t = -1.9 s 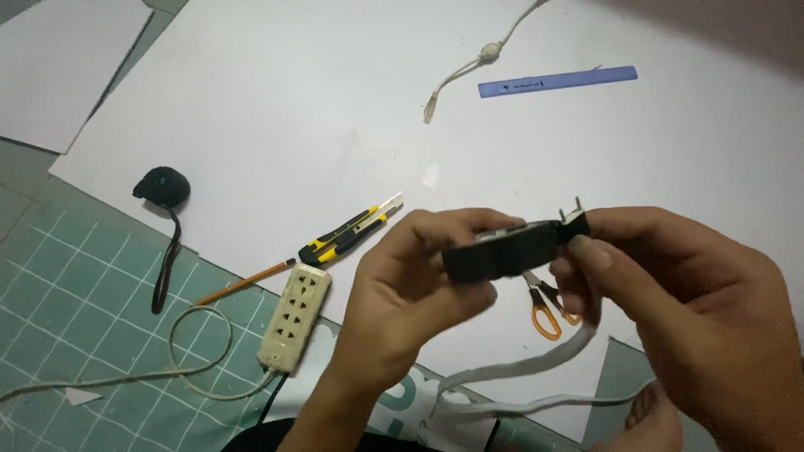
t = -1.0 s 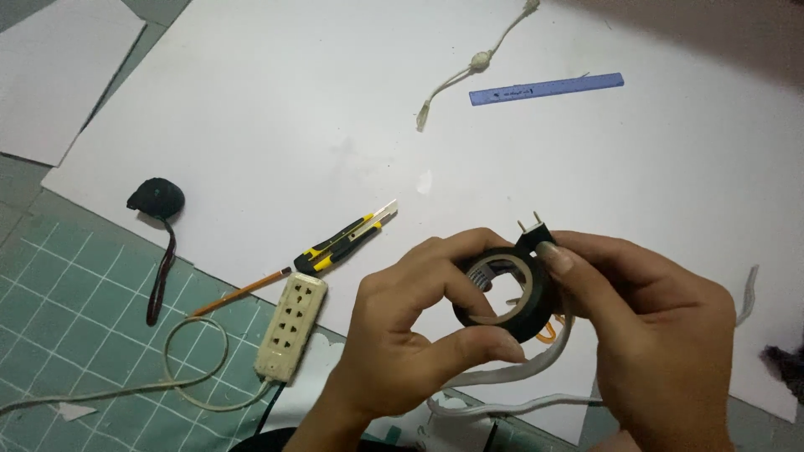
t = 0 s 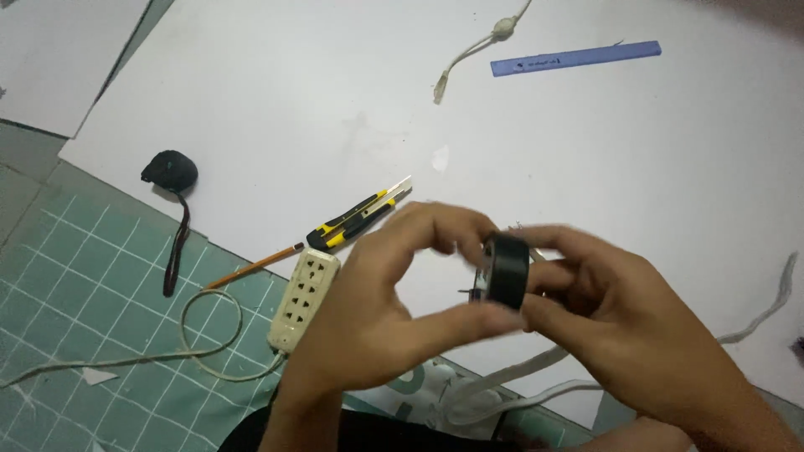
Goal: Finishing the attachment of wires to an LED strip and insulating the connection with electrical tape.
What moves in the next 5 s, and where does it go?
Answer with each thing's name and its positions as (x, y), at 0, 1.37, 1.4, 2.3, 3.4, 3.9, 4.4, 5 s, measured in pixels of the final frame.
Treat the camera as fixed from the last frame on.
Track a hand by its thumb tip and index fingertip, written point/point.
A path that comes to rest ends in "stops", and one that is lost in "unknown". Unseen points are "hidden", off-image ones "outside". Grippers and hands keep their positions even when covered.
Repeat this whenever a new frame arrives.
black electrical tape roll: (502, 271) (464, 255) (463, 256) (504, 258) (503, 264) (503, 265) (498, 274) (501, 284)
white LED strip with two-pin connector: (534, 364) (486, 360) (487, 361) (501, 350) (551, 315) (553, 314) (542, 323) (539, 333)
left hand: (506, 324)/(474, 276) (491, 257)/(496, 230) (490, 254)/(496, 230) (496, 243)/(528, 193) (523, 317)/(539, 232) (524, 321)/(539, 239) (520, 325)/(540, 250) (521, 332)/(542, 250)
right hand: (513, 310)/(503, 258) (497, 331)/(528, 227) (499, 330)/(527, 228) (531, 324)/(569, 227) (574, 278)/(583, 219) (584, 271)/(576, 222) (568, 267)/(553, 224) (562, 269)/(540, 259)

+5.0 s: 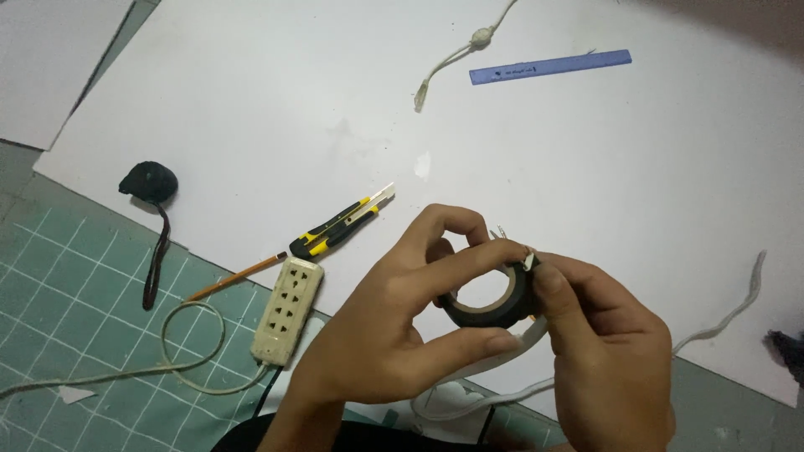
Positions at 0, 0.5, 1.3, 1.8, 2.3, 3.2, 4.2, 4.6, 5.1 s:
black electrical tape roll: (489, 294) (499, 294) (507, 302) (520, 320) (528, 361) (481, 283) (474, 246) (473, 248) (476, 253)
white LED strip with two-pin connector: (528, 339) (536, 325) (512, 397) (461, 354) (580, 383) (513, 371) (514, 375) (507, 376) (502, 376)
left hand: (508, 344)/(529, 260) (531, 352)/(530, 261) (544, 360)/(533, 268) (566, 375)/(516, 250) (494, 391)/(551, 296) (494, 349)/(478, 292) (486, 264)/(466, 274) (484, 269)/(463, 270) (488, 276)/(465, 268)
right hand: (549, 275)/(528, 265) (565, 272)/(531, 258) (562, 261)/(532, 261) (559, 266)/(526, 275) (544, 285)/(517, 303) (503, 310)/(478, 324) (488, 312)/(480, 336) (486, 324)/(475, 336) (484, 329)/(471, 342)

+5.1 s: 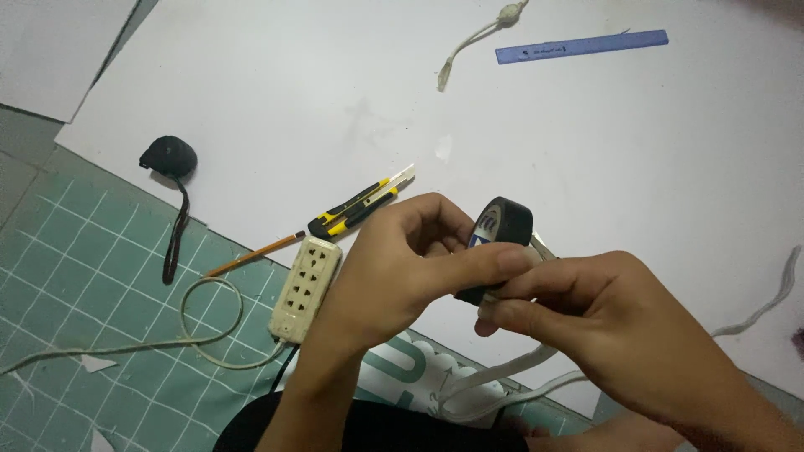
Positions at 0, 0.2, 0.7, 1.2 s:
white LED strip with two-pin connector: (518, 364) (513, 360) (507, 364) (502, 355)
left hand: (511, 260)/(485, 253) (511, 258)/(482, 258) (517, 251)/(479, 254) (504, 240)/(529, 192)
right hand: (501, 317)/(486, 330) (502, 321)/(489, 330) (502, 316)/(486, 315) (518, 320)/(509, 330)

